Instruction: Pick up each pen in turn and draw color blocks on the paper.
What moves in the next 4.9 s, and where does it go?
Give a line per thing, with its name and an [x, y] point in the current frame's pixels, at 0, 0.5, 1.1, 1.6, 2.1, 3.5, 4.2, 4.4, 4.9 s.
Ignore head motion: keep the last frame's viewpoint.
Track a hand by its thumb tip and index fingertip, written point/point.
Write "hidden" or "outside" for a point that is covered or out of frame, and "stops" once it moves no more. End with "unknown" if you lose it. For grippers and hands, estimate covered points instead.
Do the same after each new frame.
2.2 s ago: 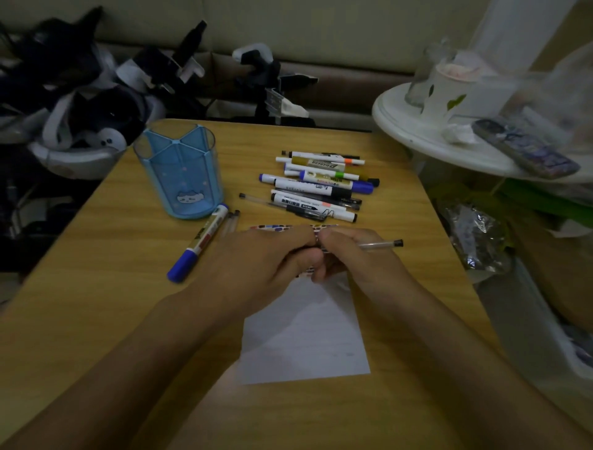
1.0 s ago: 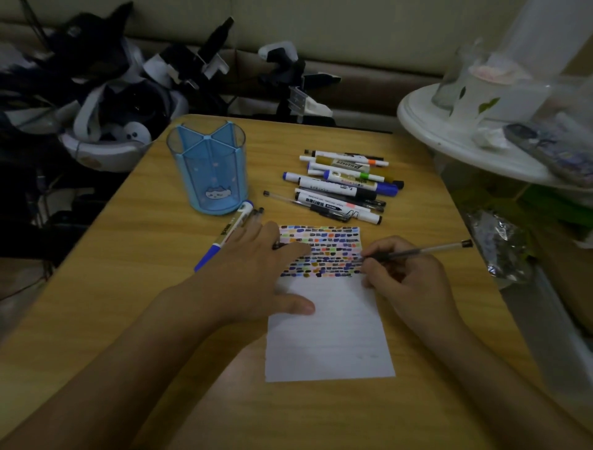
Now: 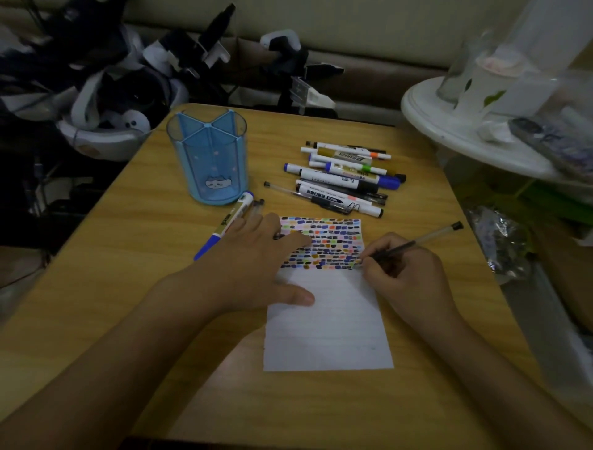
clear gel pen with black grip: [408, 245] [407, 246] [407, 246] [406, 245] [406, 246] [407, 229] [384, 233] [367, 232] [341, 227]
left hand: [317, 295]/[314, 231] [317, 294]/[315, 231] [318, 294]/[316, 232] [317, 295]/[316, 232] [318, 295]/[316, 232] [321, 236]/[332, 223] [330, 243]/[330, 238] [316, 233]/[320, 228] [325, 232]/[318, 232]
right hand: [363, 258]/[360, 259] [362, 260]/[361, 260] [362, 259]/[361, 259] [361, 258]/[360, 260] [361, 259]/[360, 259] [357, 228]/[353, 227] [342, 235]/[340, 232] [359, 218]/[351, 223] [359, 224]/[348, 222]

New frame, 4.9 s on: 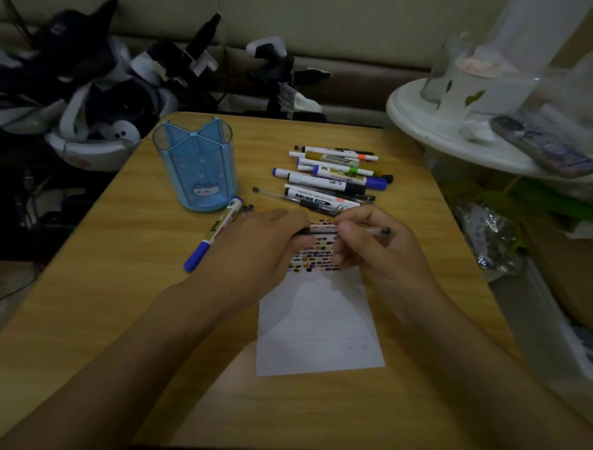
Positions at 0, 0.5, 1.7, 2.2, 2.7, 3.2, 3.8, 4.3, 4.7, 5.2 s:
clear gel pen with black grip: [326, 229] [317, 234] [225, 244] hidden hidden hidden hidden [237, 227] stops
clear gel pen with black grip: [296, 201] [296, 201] [296, 201] [296, 201] [296, 201] [304, 205] [318, 185] [339, 210] [363, 245] [363, 248]
left hand: [311, 235]/[305, 235] [308, 231]/[295, 239] [244, 226]/[237, 233] [243, 229]/[240, 221] [289, 258]/[295, 226] [294, 265]/[299, 231] [292, 268]/[297, 233] [326, 265]/[323, 231] [317, 254]/[335, 238] [335, 245]/[331, 259]
right hand: [343, 226]/[333, 224] [337, 231]/[329, 230] [348, 216]/[338, 192] [341, 217]/[333, 199] [339, 219]/[336, 198] [330, 223]/[332, 208] [349, 203]/[347, 196] [320, 251]/[320, 249] [340, 224]/[328, 248] [343, 229]/[322, 253]

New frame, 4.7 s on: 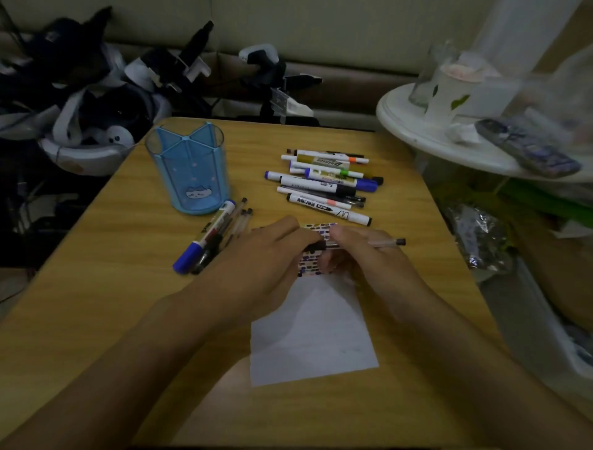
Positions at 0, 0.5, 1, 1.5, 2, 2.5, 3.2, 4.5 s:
clear gel pen with black grip: [350, 244] [350, 247] [369, 232] [386, 241] [391, 240] [385, 243] stops
left hand: [307, 254]/[325, 238] [323, 245]/[320, 259] [307, 268]/[308, 221] [292, 295]/[290, 232] stops
right hand: [328, 225]/[317, 248] [332, 230]/[311, 254] [359, 216]/[339, 235] [353, 239]/[344, 236] [349, 255]/[345, 256] [343, 263]/[341, 261] stops

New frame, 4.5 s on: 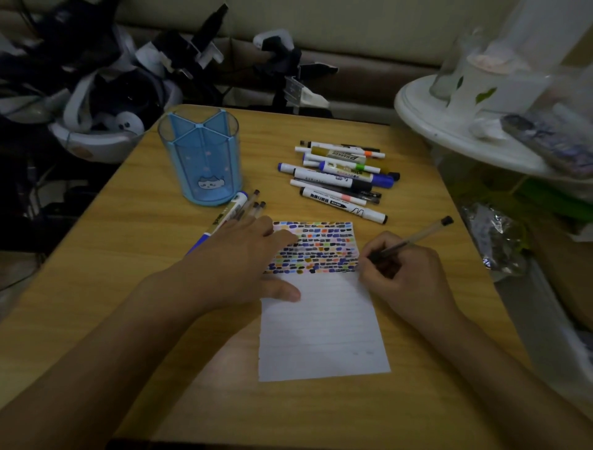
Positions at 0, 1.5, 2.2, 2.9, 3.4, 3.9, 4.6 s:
clear gel pen with black grip: [404, 245] [405, 243] [417, 237] [388, 237] [384, 234] [360, 236] [328, 225]
left hand: [307, 291]/[307, 229] [306, 292]/[307, 229] [305, 242]/[302, 236] [313, 256]/[321, 243] [316, 260]/[321, 245] [316, 253]/[322, 243] [315, 227]/[315, 220]
right hand: [356, 262]/[357, 261] [359, 262]/[359, 260] [372, 230]/[361, 233] [343, 235]/[340, 237] [340, 234]/[338, 232] [328, 239]/[326, 231] [341, 222]/[338, 226]

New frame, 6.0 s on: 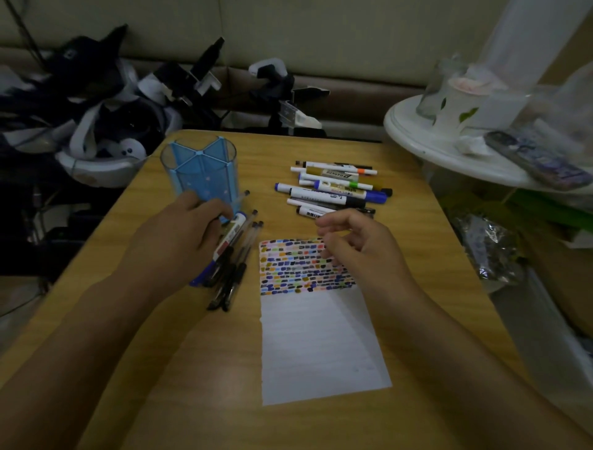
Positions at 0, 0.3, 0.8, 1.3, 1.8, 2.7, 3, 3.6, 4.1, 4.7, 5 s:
clear gel pen with black grip: [221, 223] [225, 235] [227, 229] [222, 231] [217, 234] stops
white whiteboard marker with black ends: [326, 215] [326, 215] [326, 215] [336, 222] [344, 231] [367, 227] [349, 245] [351, 257] [348, 260] [361, 262] [386, 261]
left hand: [219, 215]/[230, 209] [225, 230]/[233, 222] [226, 237]/[234, 224] [247, 246]/[253, 225] [292, 298]/[284, 248] [306, 273]/[305, 225] [315, 273]/[308, 250] [320, 261]/[318, 267] [325, 260]/[319, 267] [331, 265]/[327, 246] [316, 289]/[307, 247]
right hand: [328, 233]/[317, 221] [331, 231]/[319, 220] [348, 229]/[338, 214] [362, 231]/[357, 212] [360, 234]/[360, 225] [341, 240]/[337, 239] [316, 263]/[313, 254] [326, 242]/[315, 260] [329, 242]/[318, 267] [348, 237]/[331, 263] [382, 235]/[359, 257]

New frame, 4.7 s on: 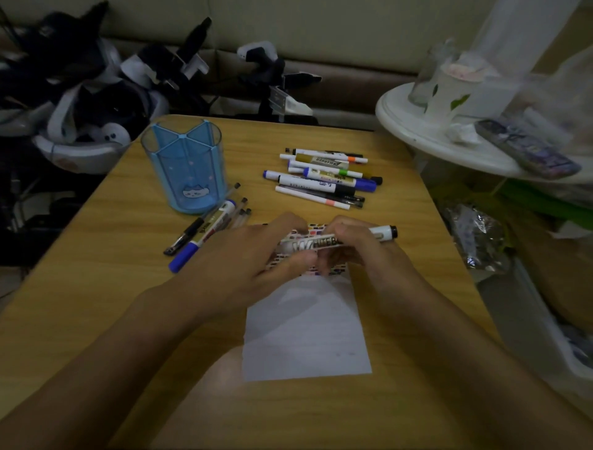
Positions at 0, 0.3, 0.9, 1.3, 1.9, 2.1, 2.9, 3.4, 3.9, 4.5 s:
white whiteboard marker with black ends: [335, 239] [368, 240] [395, 244] [399, 245] [397, 245] [397, 246] [396, 246] [395, 245] [398, 243] [385, 220]
left hand: [316, 250]/[313, 233] [302, 276]/[294, 234] [302, 302]/[295, 235] [301, 304]/[295, 236] [303, 305]/[296, 238] [302, 305]/[297, 237] [301, 306]/[297, 237] [301, 305]/[297, 237] [303, 306]/[297, 236] [250, 254]/[279, 218]
right hand: [335, 223]/[318, 249] [368, 221]/[345, 244] [361, 249]/[360, 249] [368, 248]/[364, 250] [365, 251]/[362, 255] [365, 252]/[361, 256] [365, 251]/[364, 254] [363, 251]/[361, 256] [369, 244]/[366, 250] [351, 221]/[348, 225]

